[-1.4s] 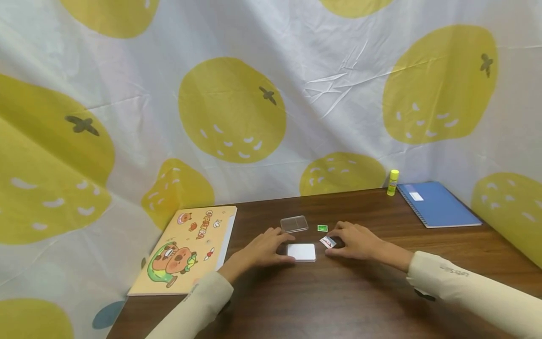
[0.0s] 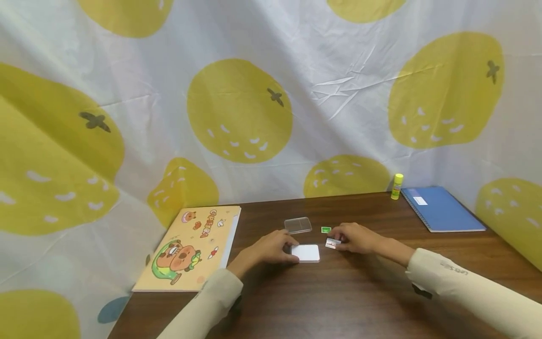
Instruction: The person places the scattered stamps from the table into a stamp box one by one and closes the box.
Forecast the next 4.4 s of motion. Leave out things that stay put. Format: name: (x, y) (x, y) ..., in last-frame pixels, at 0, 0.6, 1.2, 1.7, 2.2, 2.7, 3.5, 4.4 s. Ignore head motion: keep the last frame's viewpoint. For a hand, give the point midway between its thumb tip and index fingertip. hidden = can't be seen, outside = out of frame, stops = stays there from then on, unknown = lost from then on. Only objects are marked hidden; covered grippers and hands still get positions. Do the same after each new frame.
white stamp with red picture: (333, 244) (331, 245) (322, 243) (314, 247) (306, 249) (301, 250) stops
right hand: (331, 238) (329, 237) (322, 236) (314, 239) (307, 240) stops

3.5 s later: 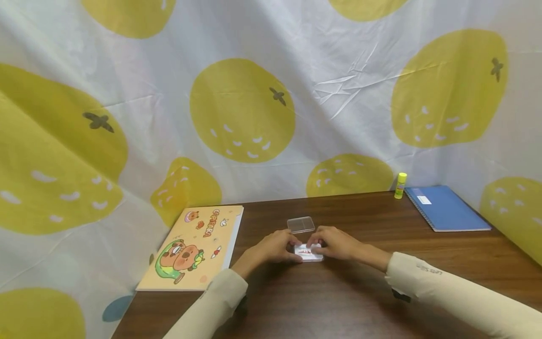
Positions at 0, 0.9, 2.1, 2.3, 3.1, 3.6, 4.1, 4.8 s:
right hand: (311, 244) (309, 244) (312, 240) (317, 235) (330, 224) (327, 226) (329, 230) (331, 232)

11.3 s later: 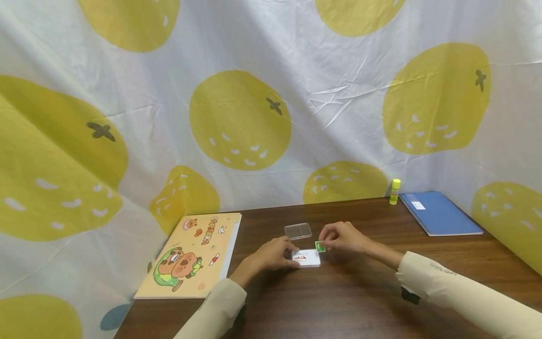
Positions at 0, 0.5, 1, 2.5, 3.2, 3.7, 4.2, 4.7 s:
small green stamp: (320, 247) (315, 252) (314, 256) stops
left hand: (301, 253) (301, 253) (301, 253) (301, 253) (292, 246) (289, 235) (291, 229) (293, 230)
right hand: (321, 240) (316, 245) (315, 248) (316, 248) (321, 240) (318, 231) (309, 225) (307, 229)

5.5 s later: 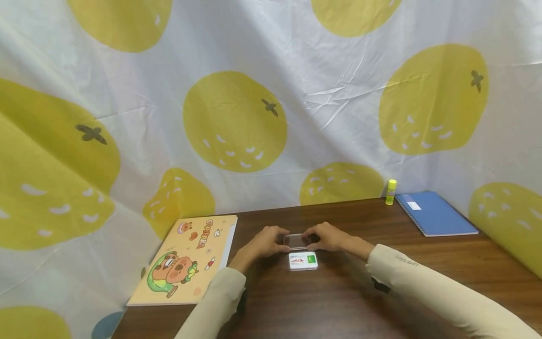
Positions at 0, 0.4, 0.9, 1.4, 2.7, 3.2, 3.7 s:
clear plastic box lid: (296, 241) (298, 242) (302, 250) (303, 258) stops
left hand: (292, 237) (292, 238) (294, 246) (296, 252) (297, 257) stops
right hand: (307, 238) (308, 239) (311, 248) (312, 254) stops

